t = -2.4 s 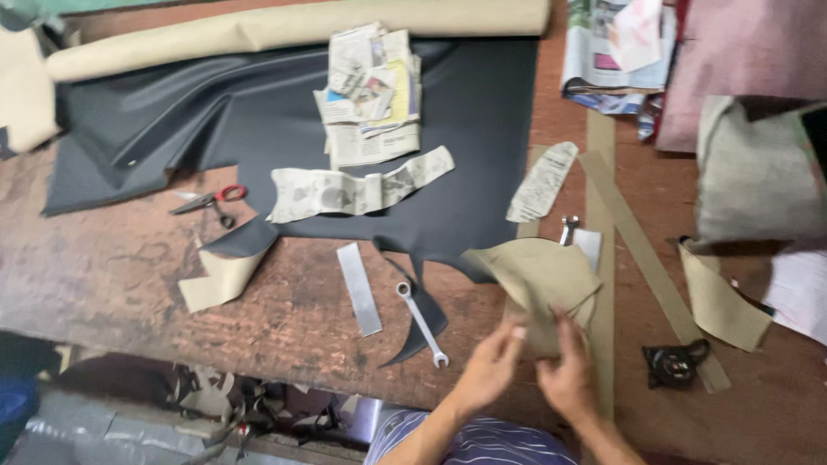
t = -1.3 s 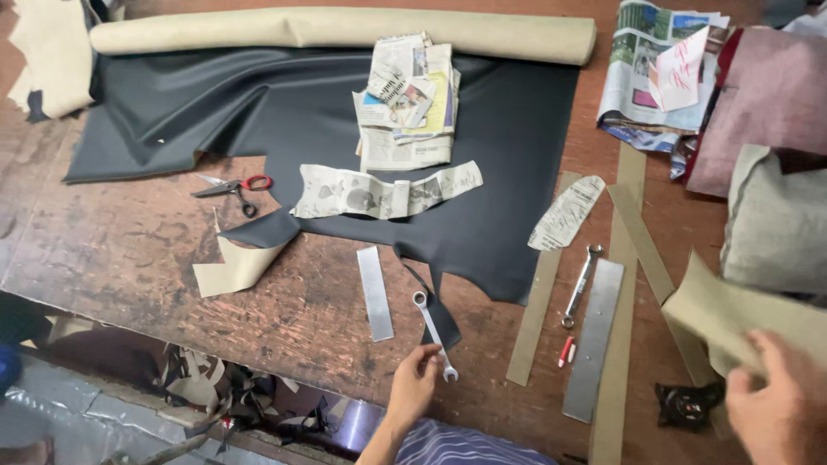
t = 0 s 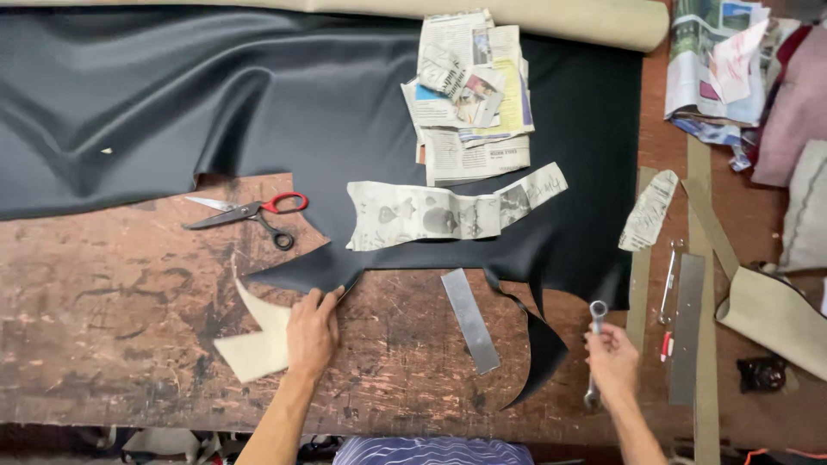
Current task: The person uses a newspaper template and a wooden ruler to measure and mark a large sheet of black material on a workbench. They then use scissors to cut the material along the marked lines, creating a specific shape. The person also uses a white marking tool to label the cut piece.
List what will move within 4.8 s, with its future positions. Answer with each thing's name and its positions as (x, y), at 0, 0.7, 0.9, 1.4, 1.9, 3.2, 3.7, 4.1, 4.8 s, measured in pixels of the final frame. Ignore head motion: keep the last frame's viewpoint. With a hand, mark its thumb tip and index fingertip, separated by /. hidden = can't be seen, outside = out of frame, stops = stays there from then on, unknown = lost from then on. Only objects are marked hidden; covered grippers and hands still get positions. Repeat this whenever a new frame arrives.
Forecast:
silver ratchet wrench: (596, 351) (647, 342) (652, 314) (650, 326) stops
red and black handled scissors: (253, 212) (253, 212) (253, 212) (253, 212) (237, 254) (532, 311) (531, 308) (438, 304) (307, 301)
short flat metal plate: (470, 320) (470, 320) (470, 320) (470, 320) (463, 322) (449, 336) stops
large partly rolled black leather sheet: (342, 129) (328, 127) (328, 132) (329, 129) (329, 129) (350, 152) (331, 155) (317, 153) (326, 127)
curved triangular black scrap: (540, 351) (540, 351) (540, 351) (540, 351) (540, 351) (516, 364) (517, 382) (419, 379) (419, 379)
forked black scrap with beige backing: (274, 316) (288, 328) (318, 313) (321, 362) (321, 362) (321, 362) (321, 362) (314, 394) (312, 394)
left hand: (331, 308)/(340, 289) (328, 325)/(323, 299) (338, 358)/(340, 337) (235, 217)/(215, 239) (245, 246)/(244, 270) (486, 307)/(468, 310) (471, 369)/(464, 368) (356, 334)/(337, 333) (347, 341)/(340, 348)
right hand: (589, 335)/(592, 328) (650, 315)/(657, 319) (640, 314)/(645, 310) (425, 330)/(420, 319) (489, 340)/(486, 328) (560, 335)/(542, 327) (565, 331)/(550, 315) (469, 324)/(463, 312) (318, 325)/(321, 303)

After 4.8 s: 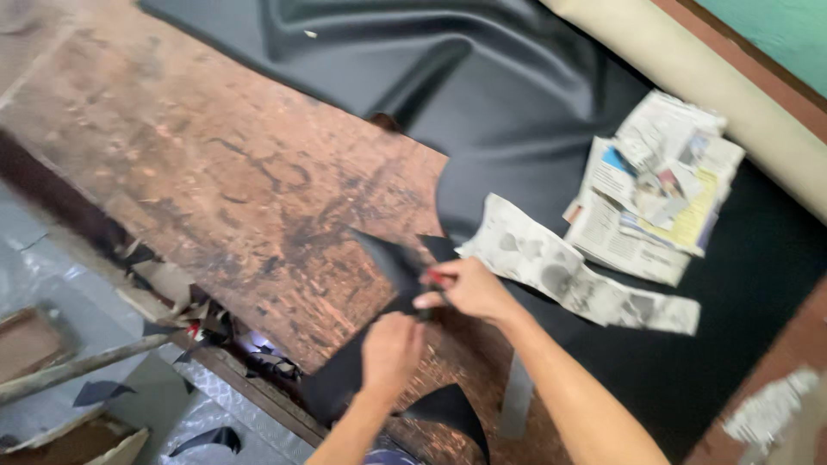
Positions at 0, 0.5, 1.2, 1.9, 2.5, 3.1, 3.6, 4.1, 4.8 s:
red and black handled scissors: (426, 282) (592, 403) (605, 432) outside outside hidden hidden outside outside
short flat metal plate: (517, 400) (517, 400) (497, 359) outside outside stops
large partly rolled black leather sheet: (523, 129) (523, 129) (523, 129) (523, 129) (523, 129) (561, 90) (509, 135) (465, 158) (563, 108)
left hand: (420, 328)/(411, 330) (376, 323)/(369, 295) (532, 428)/(516, 386) outside (328, 303)/(281, 288) (407, 21)/(392, 50) (354, 85)/(321, 90) (316, 133)/(290, 136) (631, 46)/(669, 9)
right hand: (417, 305)/(426, 283) (596, 445)/(603, 414) outside outside outside (684, 349)/(716, 353) (640, 374)/(676, 372) (614, 395)/(644, 389) (592, 378)/(618, 375)

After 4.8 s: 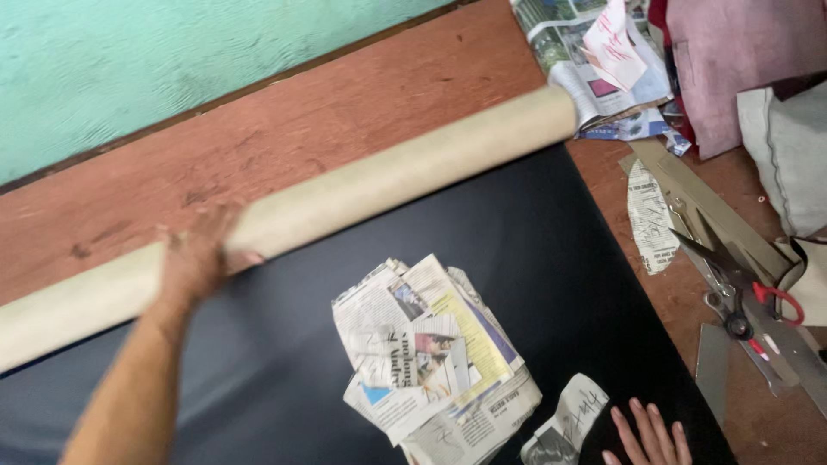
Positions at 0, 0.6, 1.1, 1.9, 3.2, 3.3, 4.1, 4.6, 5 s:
large partly rolled black leather sheet: (297, 329) outside stops
long newspaper template: (566, 426) (566, 426) (517, 454) outside outside outside outside outside outside
stack of folded newspaper patterns: (433, 359) (461, 417) (478, 403) outside stops
left hand: (257, 255)/(234, 204) outside/(514, 462) outside/(508, 427) outside outside outside outside outside outside
right hand: (608, 450)/(615, 412) outside/(658, 443) outside outside outside outside outside outside outside

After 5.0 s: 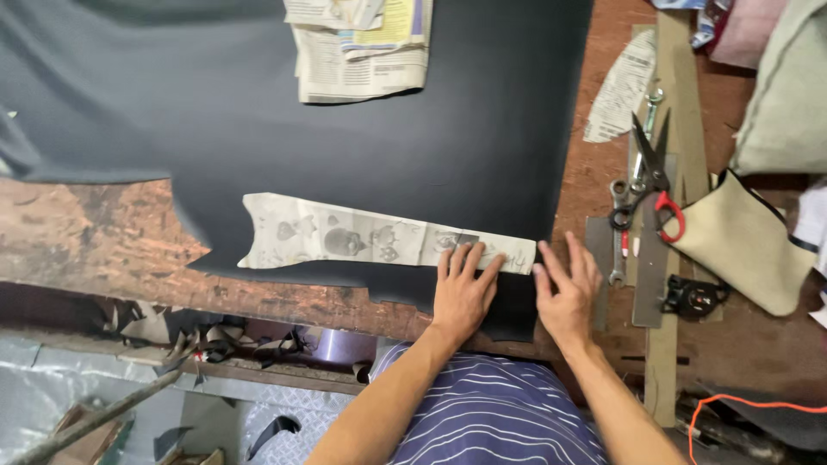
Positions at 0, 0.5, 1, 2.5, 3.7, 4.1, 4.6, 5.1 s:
short flat metal plate: (598, 265) (596, 265) (587, 292) (462, 253) (491, 257) (478, 255) stops
small oval newspaper template: (622, 88) (622, 88) (622, 88) (622, 88) (622, 88) (622, 88) (627, 96) (613, 124)
left hand: (493, 281)/(503, 253) (494, 289)/(509, 256) (495, 293)/(513, 260) (475, 293)/(487, 267) (425, 262)/(418, 234) (429, 264)/(425, 237) (391, 273)/(378, 245) (413, 287)/(406, 258)
right hand: (536, 269)/(542, 245) (574, 290)/(610, 267) (580, 304)/(595, 282) (491, 272)/(473, 233) (540, 283)/(554, 259) (539, 253)/(543, 238) (591, 165)/(593, 137) (587, 175)/(593, 151)

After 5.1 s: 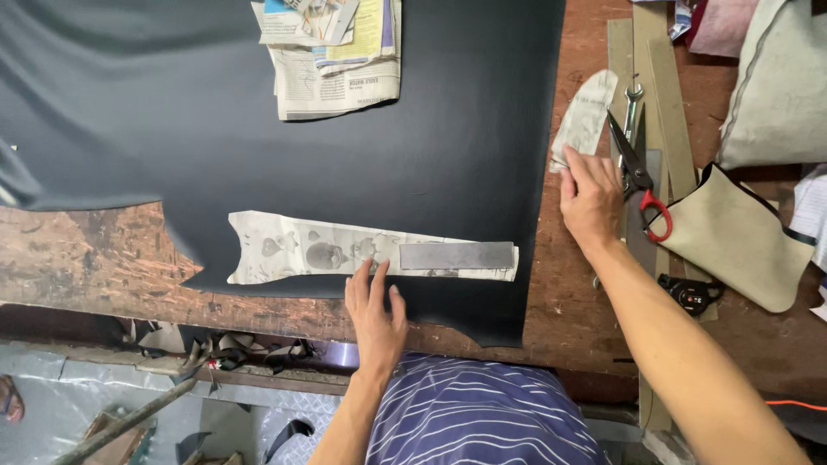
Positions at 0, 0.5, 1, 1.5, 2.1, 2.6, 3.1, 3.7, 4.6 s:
short flat metal plate: (456, 256) (456, 256) (456, 256) (456, 256) (456, 256) (456, 256) (447, 255) (535, 226) (531, 225)
long newspaper template: (372, 252) (372, 252) (372, 252) (372, 252) (372, 252) (372, 252) (370, 248) (266, 244) (389, 253)
small oval newspaper template: (583, 119) (468, 324) (476, 306) (463, 301) (462, 300) (593, 200) (586, 187) stops
left hand: (395, 290)/(385, 261) (452, 290)/(420, 250) (445, 316)/(414, 277) (420, 298)/(407, 278) (421, 292)/(409, 278) (298, 264)/(272, 256) (292, 258)/(247, 243) (174, 243)/(156, 230) (365, 251)/(339, 219)
right hand: (563, 170)/(567, 147) (499, 318)/(489, 308) (500, 311)/(511, 293) (506, 313)/(520, 293) (504, 315)/(517, 290) (625, 194)/(661, 176) (469, 273)/(473, 243) (569, 231)/(566, 222) (440, 291)/(440, 253)

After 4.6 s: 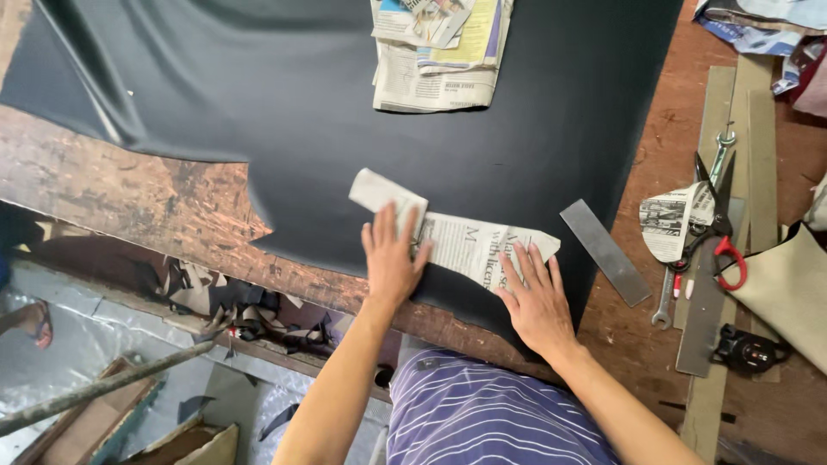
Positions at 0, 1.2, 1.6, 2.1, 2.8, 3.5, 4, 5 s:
long newspaper template: (459, 243) (424, 243) (421, 243) (418, 245) (422, 244) (430, 241) stops
left hand: (429, 240)/(411, 205) (356, 237)/(319, 216) (354, 236)/(316, 215) (355, 235)/(315, 216) (356, 233)/(317, 213) (359, 231)/(321, 209) stops
right hand: (496, 291)/(503, 254) (524, 301)/(546, 251) (523, 310)/(549, 251) (523, 317)/(548, 253) (523, 317)/(551, 254) (540, 324)/(555, 252) (540, 327)/(554, 251) (543, 331)/(560, 258)

